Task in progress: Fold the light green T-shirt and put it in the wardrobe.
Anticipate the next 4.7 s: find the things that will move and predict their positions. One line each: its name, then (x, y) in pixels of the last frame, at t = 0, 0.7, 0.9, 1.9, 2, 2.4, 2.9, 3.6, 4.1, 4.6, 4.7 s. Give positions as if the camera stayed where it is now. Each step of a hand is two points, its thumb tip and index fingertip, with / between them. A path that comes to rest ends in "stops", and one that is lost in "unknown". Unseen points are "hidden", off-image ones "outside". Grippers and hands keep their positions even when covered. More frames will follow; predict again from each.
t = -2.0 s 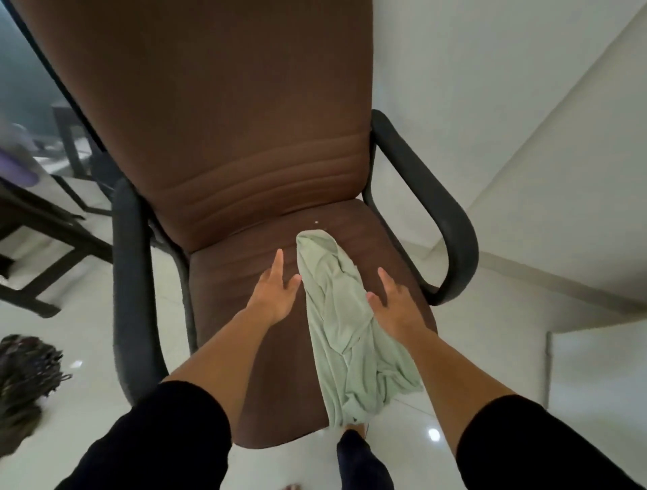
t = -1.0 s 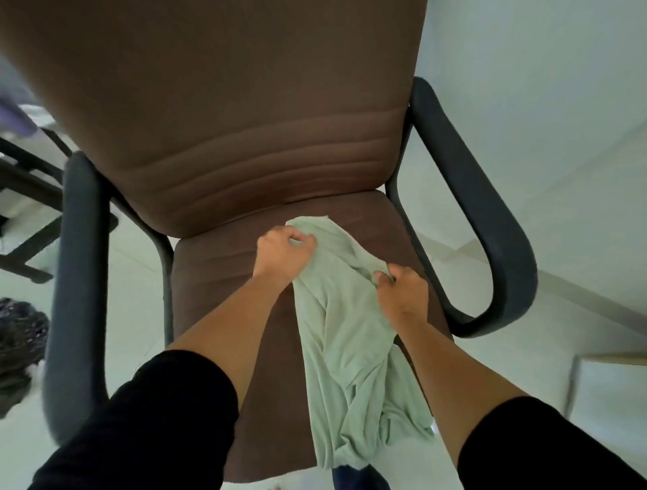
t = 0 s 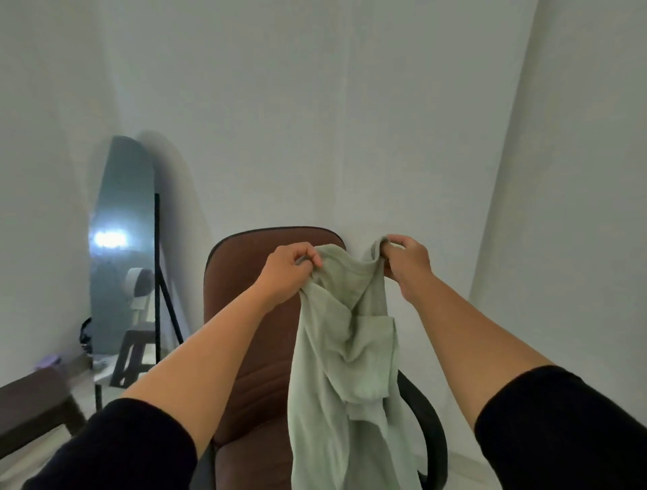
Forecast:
light green T-shirt: (346, 364) (328, 324) (331, 337) (350, 353) (351, 354) (349, 366) (363, 367) (355, 351) (298, 318) (347, 344) (351, 344)
left hand: (305, 266)/(319, 269) (256, 232)/(268, 223) (255, 216)/(265, 206) (311, 236)/(316, 229) (323, 241)/(315, 239) (338, 258)/(332, 257) (311, 252)/(328, 253) (308, 215)/(298, 231) (252, 177)/(248, 194) (258, 217)/(253, 207) (275, 216)/(262, 208)
right hand: (379, 244)/(382, 239) (374, 229)/(370, 228) (358, 267)/(361, 266) (323, 263)/(329, 255) (339, 260)/(333, 258) (350, 267)/(338, 264) (366, 259)/(345, 260) (345, 269)/(350, 270) (359, 294)/(357, 297) (377, 256)/(374, 237) (366, 253)/(364, 230)

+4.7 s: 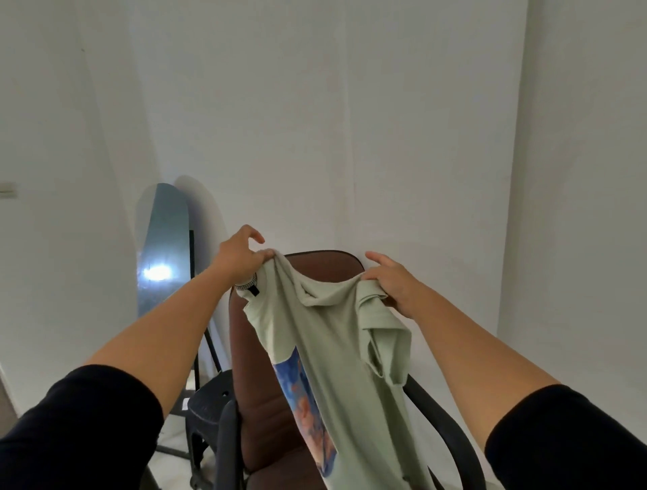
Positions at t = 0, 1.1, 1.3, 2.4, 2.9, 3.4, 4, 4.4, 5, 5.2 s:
light green T-shirt: (339, 369) (331, 349) (328, 348) (310, 383) (319, 445) outside (364, 467) (349, 438) outside outside
left hand: (274, 248)/(263, 242) (329, 276)/(335, 250) (313, 271)/(330, 245) (297, 290)/(305, 264) (296, 329)/(305, 282) (323, 416)/(354, 344) (305, 375)/(336, 351) (309, 366)/(330, 350) outside outside
right hand: (362, 277)/(362, 254) (332, 264)/(329, 253) (344, 281)/(342, 255) (355, 313)/(347, 287) (377, 337)/(348, 324) (451, 385)/(442, 392) (383, 377)/(371, 354) (368, 362)/(357, 364) outside outside

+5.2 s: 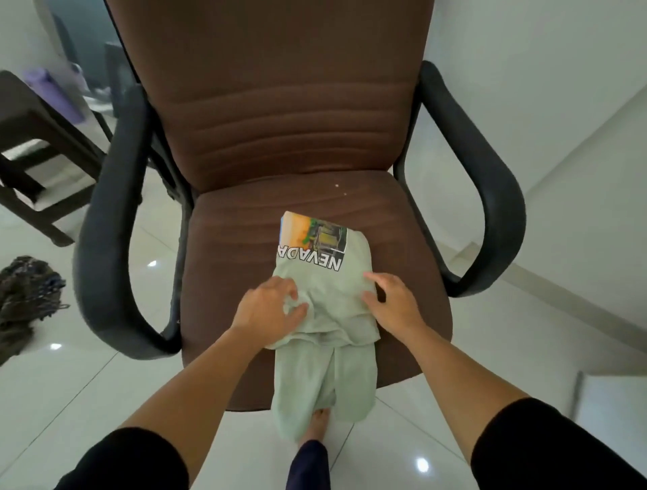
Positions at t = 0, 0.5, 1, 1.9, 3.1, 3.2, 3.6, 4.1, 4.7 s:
light green T-shirt: (326, 313) (326, 276) (325, 267) (327, 290) (327, 279) (328, 279) (357, 281) outside hidden
left hand: (309, 302)/(296, 297) (292, 195)/(281, 176) (294, 218)/(288, 178) (312, 314)/(296, 304) (319, 274)/(310, 232) (319, 275)/(309, 234) (346, 268)/(340, 224) outside/(507, 332) unknown
right hand: (364, 291)/(365, 272) (350, 210)/(356, 186) (340, 214)/(341, 179) (360, 298)/(357, 287) (342, 271)/(352, 234) (346, 270)/(358, 237) (387, 274)/(407, 239) outside unknown

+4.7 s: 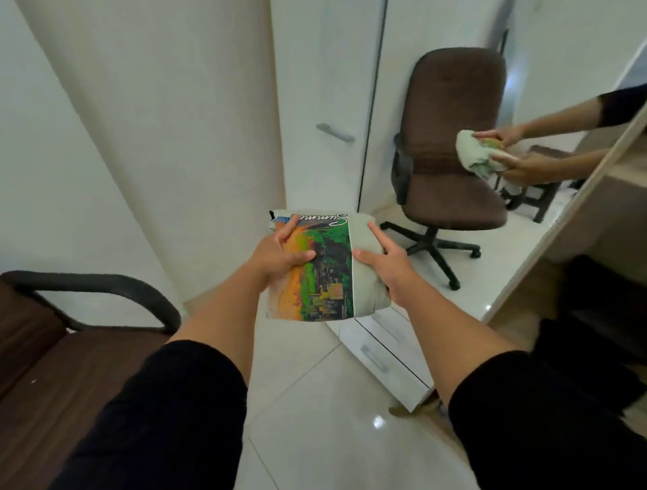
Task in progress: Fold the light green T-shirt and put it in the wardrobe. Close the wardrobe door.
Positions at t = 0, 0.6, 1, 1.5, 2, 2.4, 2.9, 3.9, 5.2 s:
light green T-shirt: (327, 266) (546, 366) (614, 368) (579, 368) (590, 375) (590, 375) (590, 375) (590, 375) hidden
left hand: (316, 254)/(299, 218) (539, 344)/(530, 294) (601, 348)/(600, 315) (565, 355)/(567, 330) (559, 346)/(554, 320) (625, 344)/(625, 283) outside unknown
right hand: (352, 254)/(366, 224) (590, 369)/(627, 348) outside (609, 375)/(634, 367) outside outside unknown

